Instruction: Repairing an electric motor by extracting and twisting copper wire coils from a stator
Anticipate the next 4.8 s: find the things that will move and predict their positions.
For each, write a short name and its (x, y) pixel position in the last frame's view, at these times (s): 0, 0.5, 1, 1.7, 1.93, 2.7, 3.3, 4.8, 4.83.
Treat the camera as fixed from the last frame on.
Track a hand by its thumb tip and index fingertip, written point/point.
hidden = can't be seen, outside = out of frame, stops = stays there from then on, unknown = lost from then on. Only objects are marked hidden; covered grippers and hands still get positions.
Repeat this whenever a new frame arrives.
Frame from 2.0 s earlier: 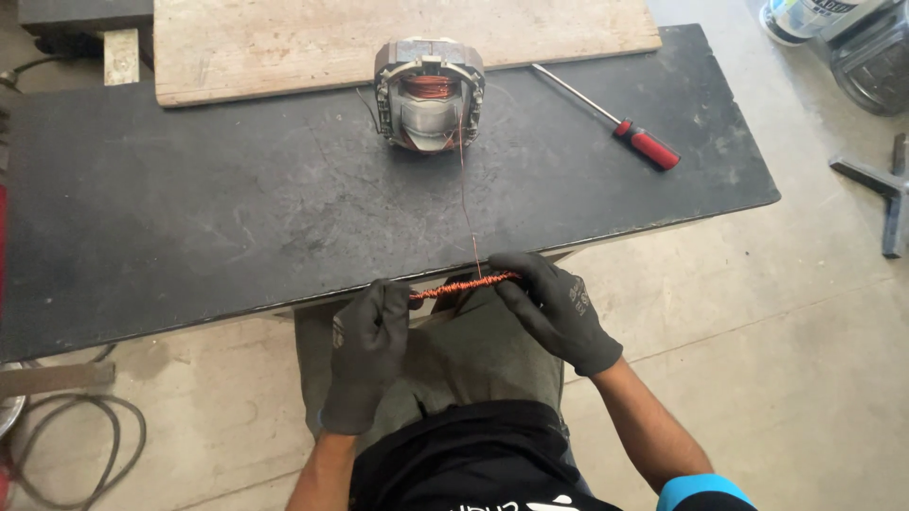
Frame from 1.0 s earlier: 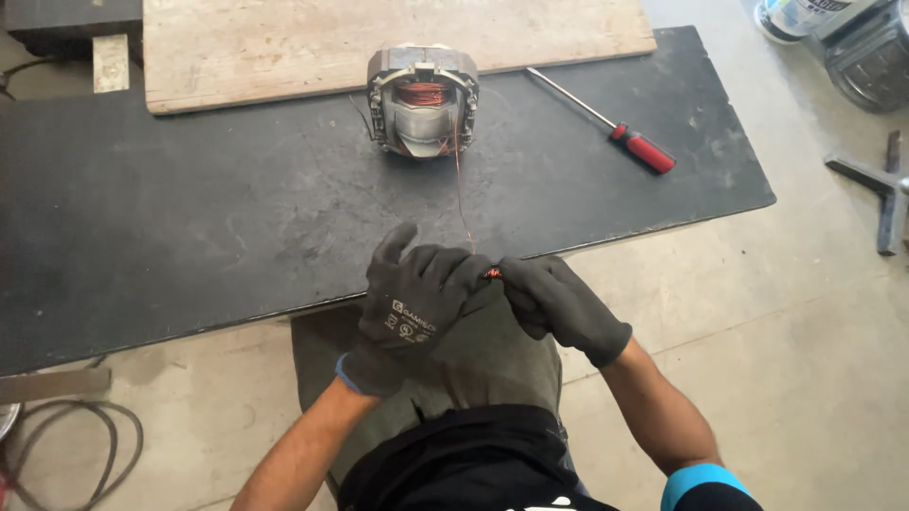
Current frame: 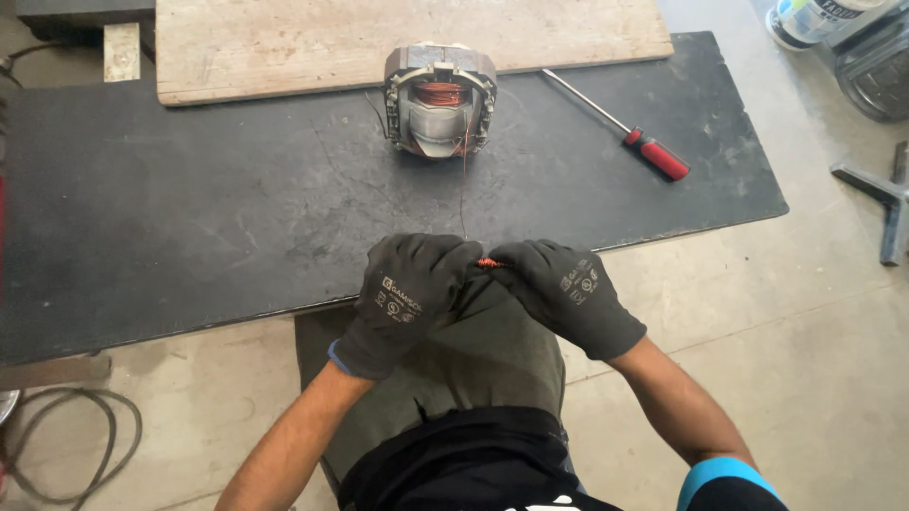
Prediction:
twisted copper wire bundle: (486, 263) (483, 250) (467, 245) (464, 229) (465, 223) (499, 199) (514, 189) (495, 133) (502, 139)
left hand: (475, 270)/(468, 247) (467, 258)/(462, 246) (449, 255)/(441, 238) (446, 247)/(431, 235) (443, 225)/(423, 218) (462, 256)/(476, 222) (371, 166)/(382, 165) (364, 103)/(337, 67) (366, 104)/(340, 68)
right hand: (497, 275)/(495, 257) (498, 247)/(499, 269) (488, 240)/(493, 242) (481, 234)/(477, 221) (464, 241)/(458, 192) (472, 221)/(464, 186) (488, 176)/(500, 168) (473, 145)/(490, 148) (477, 151)/(493, 152)

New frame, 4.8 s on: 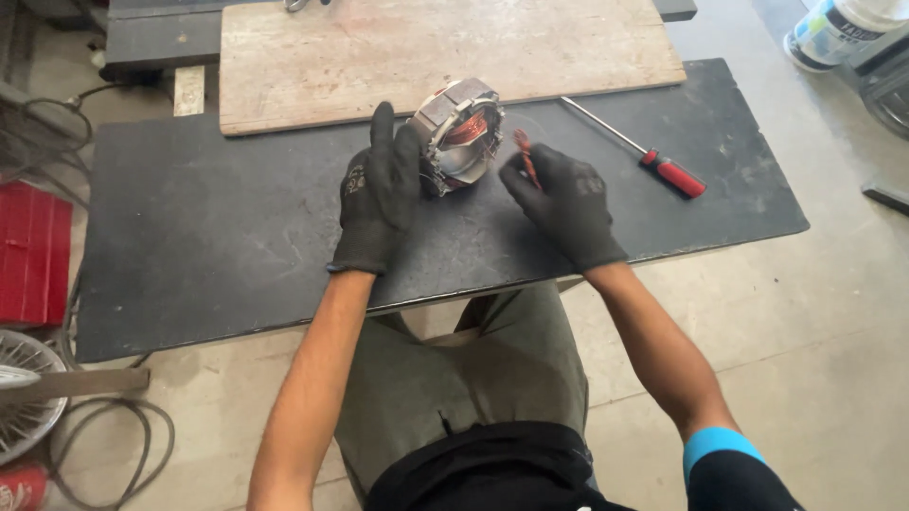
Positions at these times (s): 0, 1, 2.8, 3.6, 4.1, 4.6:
twisted copper wire bundle: (528, 162) (554, 231) (691, 420) (566, 384) (652, 423) outside
left hand: (408, 131)/(385, 101) (468, 171)/(415, 103) (517, 172)/(525, 172) (473, 193)/(485, 157) (435, 321)/(459, 297) (525, 360)/(508, 342)
right hand: (505, 173)/(519, 174) (542, 246)/(544, 231) (652, 420)/(696, 436) (536, 388)/(579, 404) (609, 419)/(653, 436) outside

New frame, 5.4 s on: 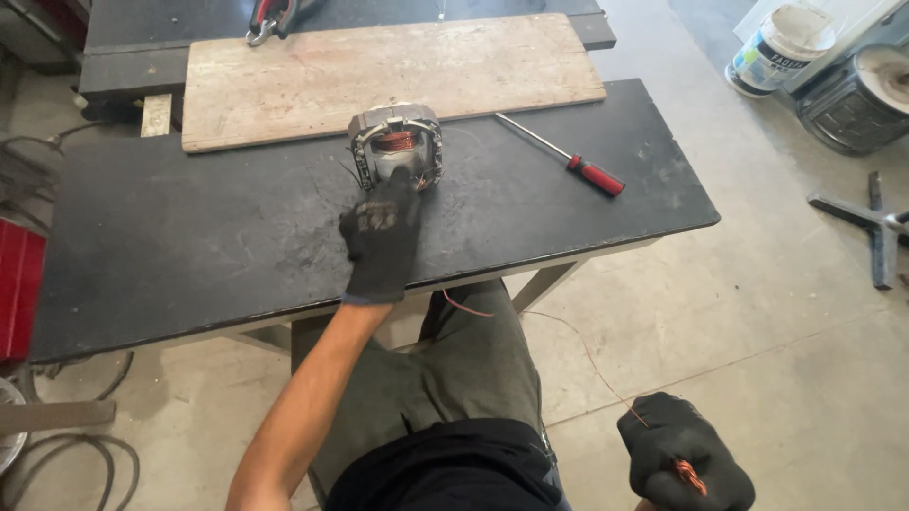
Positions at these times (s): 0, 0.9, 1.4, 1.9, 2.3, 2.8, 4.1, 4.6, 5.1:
twisted copper wire bundle: (689, 474) (642, 462) (635, 437) (627, 428) (619, 445) (618, 442) (614, 436) (608, 424) (612, 418)
left hand: (410, 189)/(405, 172) (359, 310)/(352, 282) (410, 185)/(414, 171) (346, 310)/(366, 284) (345, 339)/(360, 323) (338, 320)/(323, 307) (353, 396)/(348, 352) (335, 113)/(350, 91) (349, 85)/(334, 136)
right hand: (638, 483)/(668, 491) (603, 457)/(626, 479) (595, 433)/(619, 456) (592, 427)/(615, 446) (587, 442)/(609, 461) (587, 442)/(611, 459) (585, 438)/(607, 453) (579, 427)/(600, 444) (587, 423)/(606, 437)

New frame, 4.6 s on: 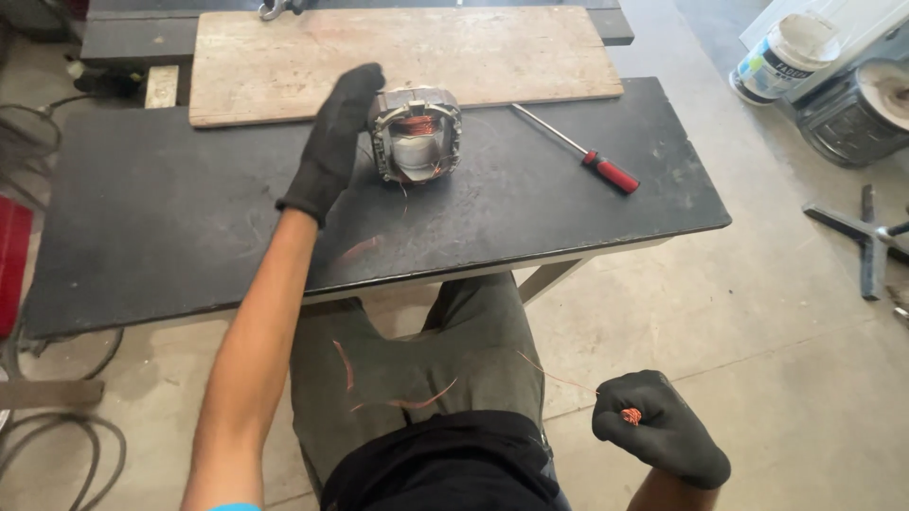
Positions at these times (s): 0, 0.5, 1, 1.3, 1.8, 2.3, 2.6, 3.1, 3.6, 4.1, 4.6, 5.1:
twisted copper wire bundle: (631, 416) (633, 410) (637, 412) (636, 408) (625, 404) (619, 406) (616, 404) (622, 408) (615, 410) (624, 408) (621, 407) (607, 335)
left hand: (366, 91)/(380, 70) (382, 63)/(362, 115) (376, 65)/(368, 128) (383, 74)/(360, 114) (423, 165)/(362, 112) (407, 216)/(402, 250) (441, 188)/(454, 232) (404, 206)/(404, 246) (438, 192)/(441, 209) (392, 215)/(396, 249) (400, 205)/(404, 231) (465, 251)/(451, 217)
right hand: (601, 418)/(623, 436) (608, 415)/(627, 429) (612, 413)/(632, 431) (609, 411)/(629, 429) (601, 408)/(621, 425) (596, 411)/(616, 428) (593, 409)/(615, 426) (597, 411)/(616, 429) (591, 412)/(612, 432) (600, 413)/(620, 431) (598, 410)/(619, 428) (568, 332)/(555, 332)

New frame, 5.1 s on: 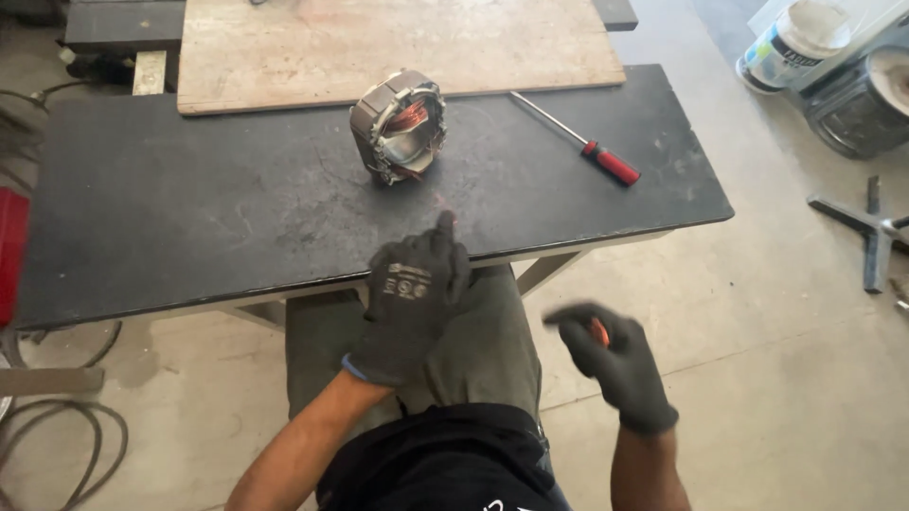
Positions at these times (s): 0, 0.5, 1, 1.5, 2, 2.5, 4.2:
motor stator with copper windings: (399, 126) (399, 126) (395, 117) (395, 115) (395, 115) (392, 117) (429, 119)
twisted copper wire bundle: (599, 332) (443, 170) (432, 170) (462, 174) (465, 176) (487, 262) (676, 390)
left hand: (456, 244)/(443, 208) (453, 263)/(405, 210) (403, 139)/(376, 120) (390, 135)/(365, 112) (393, 135)/(364, 121) (392, 141)/(363, 123) (432, 133)/(412, 49)
right hand: (559, 328)/(546, 328) (433, 187)/(439, 170) (428, 174)/(427, 164) (451, 173)/(453, 168) (448, 180)/(449, 171) (471, 274)/(464, 270) (648, 394)/(664, 391)

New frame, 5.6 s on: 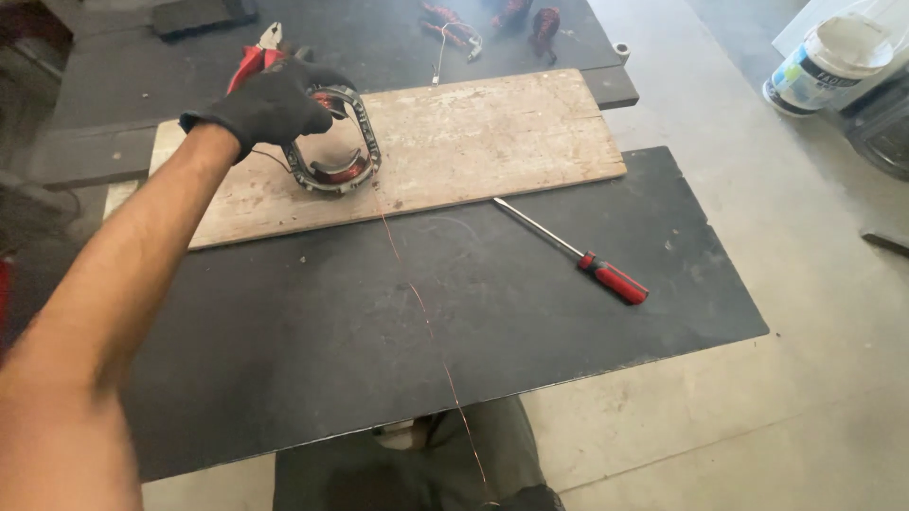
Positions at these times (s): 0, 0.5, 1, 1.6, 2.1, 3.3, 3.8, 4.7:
motor stator with copper windings: (332, 136) (326, 126) (330, 128) (270, 339) hidden hidden hidden hidden
left hand: (313, 121)/(353, 91) (343, 88)/(345, 87) (334, 89)/(325, 73) outside outside outside outside outside

